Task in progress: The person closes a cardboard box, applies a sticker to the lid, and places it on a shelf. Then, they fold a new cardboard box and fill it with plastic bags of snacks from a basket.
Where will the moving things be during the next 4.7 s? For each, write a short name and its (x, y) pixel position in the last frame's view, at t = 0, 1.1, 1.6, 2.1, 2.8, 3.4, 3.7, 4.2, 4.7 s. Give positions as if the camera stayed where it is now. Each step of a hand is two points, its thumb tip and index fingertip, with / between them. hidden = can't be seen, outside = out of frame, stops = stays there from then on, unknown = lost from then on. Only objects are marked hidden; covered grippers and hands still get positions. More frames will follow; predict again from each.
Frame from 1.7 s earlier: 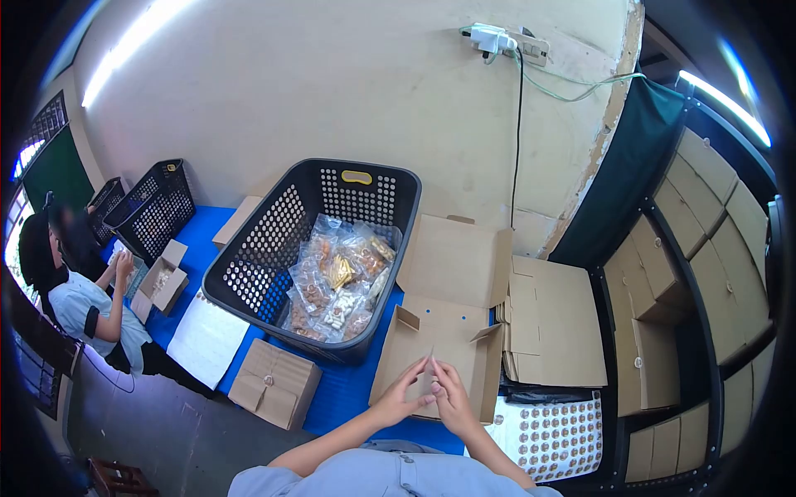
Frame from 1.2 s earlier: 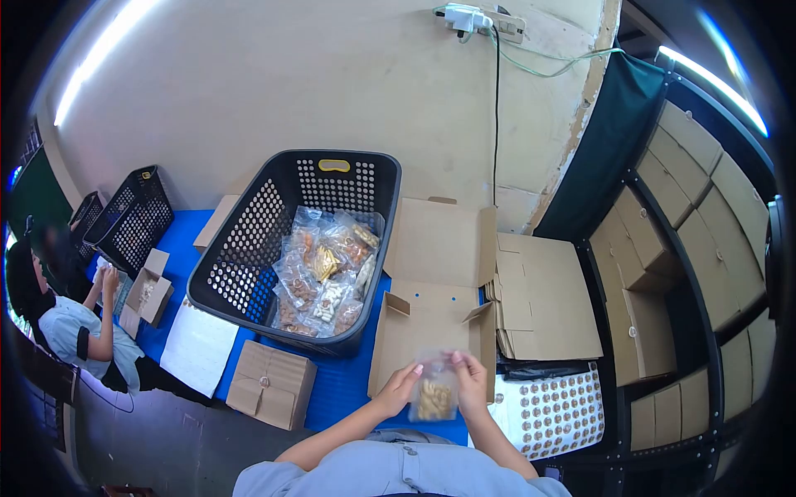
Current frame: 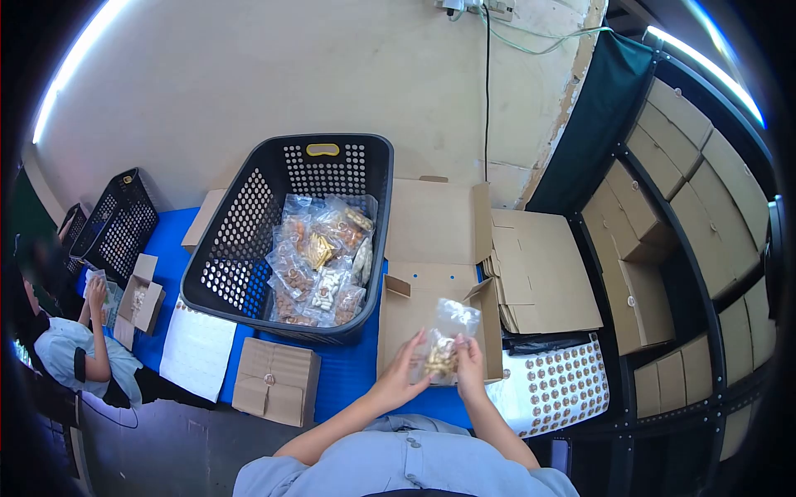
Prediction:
clear bag of pale yellow snacks: (445, 344) (399, 350) stops
clear bag of brown snacks: (290, 270) (290, 270) (290, 270) (290, 270) (289, 268) (333, 156) (400, 210) (440, 320) (427, 357)
clear bag of white snacks: (325, 291) (325, 291) (325, 280) (358, 293) (342, 297) stops
left hand: (431, 374)/(426, 337) (307, 205)/(306, 205) (323, 308)/(317, 291) (343, 299)/(347, 287) (299, 299)/(300, 276) (324, 193)/(333, 176) (381, 284)/(384, 270) (434, 348)/(421, 311) (421, 369)/(405, 330)
right hand: (456, 339)/(449, 339) (318, 229)/(311, 217) (329, 262)/(334, 257) (328, 259)/(334, 259) (325, 260)/(329, 257) (340, 190)/(349, 186) (402, 236)/(398, 217) (440, 334)/(449, 310) (435, 362)/(438, 338)

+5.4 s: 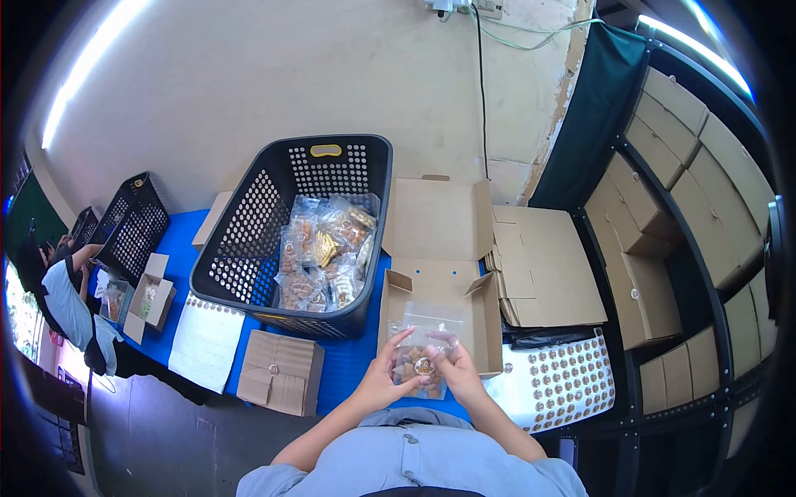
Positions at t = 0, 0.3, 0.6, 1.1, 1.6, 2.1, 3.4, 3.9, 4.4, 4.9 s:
clear bag of brown snacks: (424, 357) (425, 355) (415, 362) (438, 349) (422, 350) (421, 360) (417, 348) stops
clear bag of white snacks: (343, 288) (343, 288) (343, 288) (343, 288) (343, 288) (343, 288) (343, 288) (343, 288) (347, 305) (338, 231)
left hand: (424, 380)/(412, 331) (425, 382)/(413, 328) (416, 361)/(411, 329) (378, 337)/(400, 327) (413, 351)/(424, 346) (395, 335)/(422, 335) (355, 241)/(364, 237) (316, 276)/(317, 272) (334, 300)/(345, 297) (336, 249)/(342, 239)
right hand: (433, 351)/(436, 332) (430, 350)/(427, 338) (429, 353)/(422, 354) (458, 336)/(442, 329) (426, 344)/(430, 326) (429, 357)/(411, 358) (378, 246)/(379, 222) (342, 258)/(341, 254) (331, 259)/(338, 254) (338, 224)/(339, 210)

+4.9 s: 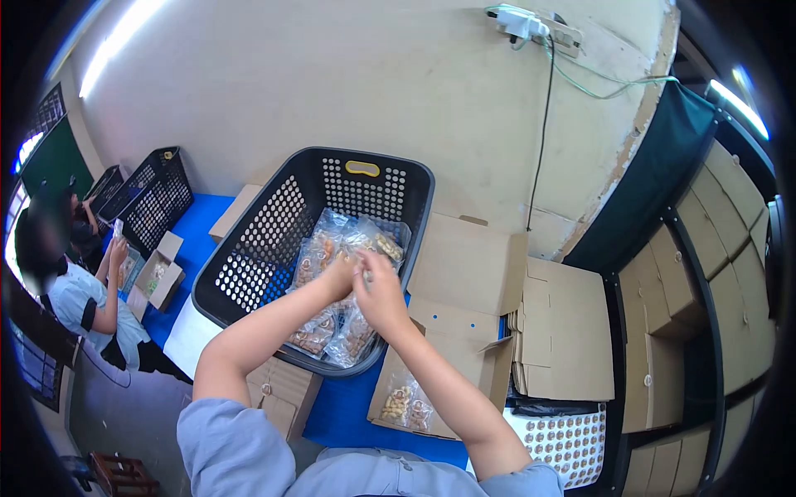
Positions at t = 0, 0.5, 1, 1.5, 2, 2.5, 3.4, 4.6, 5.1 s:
clear bag of white snacks: (359, 267) (401, 355) (409, 420) (407, 428) (406, 434) (418, 431) (411, 422) (402, 426) (410, 457)
left hand: (355, 282)/(362, 272) (375, 380)/(379, 339) (393, 425)/(381, 389) (399, 428)/(404, 406) (398, 429)/(406, 413) (416, 442)/(414, 413) (404, 416)/(406, 397) (409, 436)/(414, 405) (402, 429)/(417, 417)
right hand: (359, 272)/(362, 255) (458, 401)/(478, 325) (414, 427)/(426, 414) (426, 426)/(417, 415) (421, 431)/(413, 418) (428, 421)/(419, 414) (421, 416)/(417, 400) (408, 429)/(412, 407) (432, 419)/(421, 413)

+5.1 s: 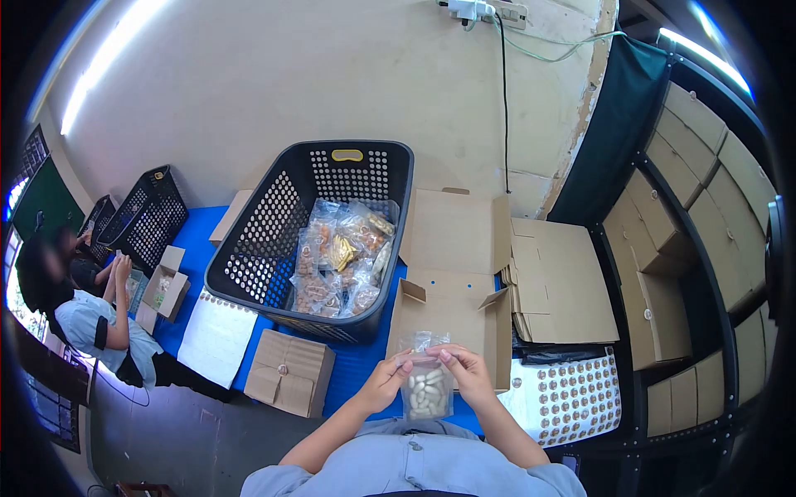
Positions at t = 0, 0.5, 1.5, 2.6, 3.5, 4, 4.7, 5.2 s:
clear bag of white snacks: (427, 388) (418, 366) (422, 366) (406, 366) (421, 358) (412, 379) (411, 371) (421, 369)
left hand: (415, 367)/(428, 357) (427, 363)/(430, 348) (417, 361)/(420, 349) (377, 349)/(386, 341) (394, 358)/(397, 338) (406, 367)/(416, 356) (413, 364)/(412, 351) (426, 385)/(422, 353)
right hand: (442, 355)/(431, 353) (431, 351)/(445, 325) (427, 358)/(442, 323) (427, 355)/(415, 348) (450, 336)/(440, 335) (421, 354)/(427, 343) (426, 357)/(421, 349) (425, 360)/(421, 356)

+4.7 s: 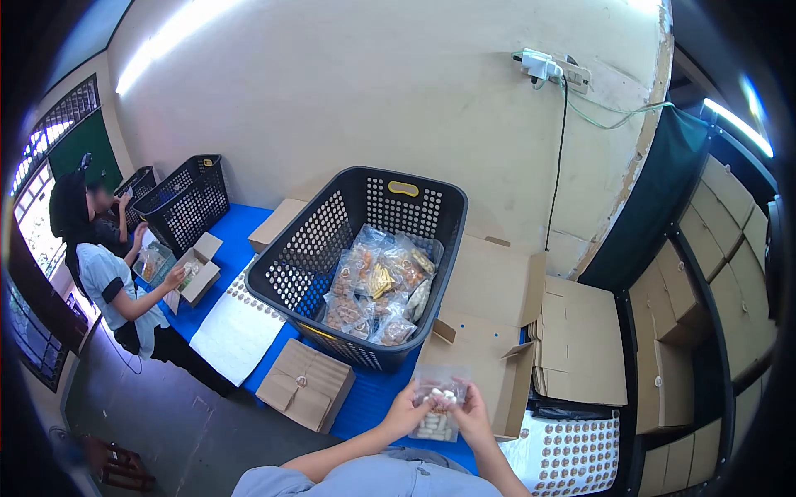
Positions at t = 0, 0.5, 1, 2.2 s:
clear bag of white snacks: (437, 405) (446, 405) (482, 400) (472, 399)
left hand: (440, 399)/(440, 387) (449, 420)/(450, 390) (428, 396)/(437, 386) (391, 284)/(403, 281)
right hand: (455, 394)/(450, 386) (452, 397)/(448, 393) (499, 379)/(500, 378) (445, 398)/(455, 377)

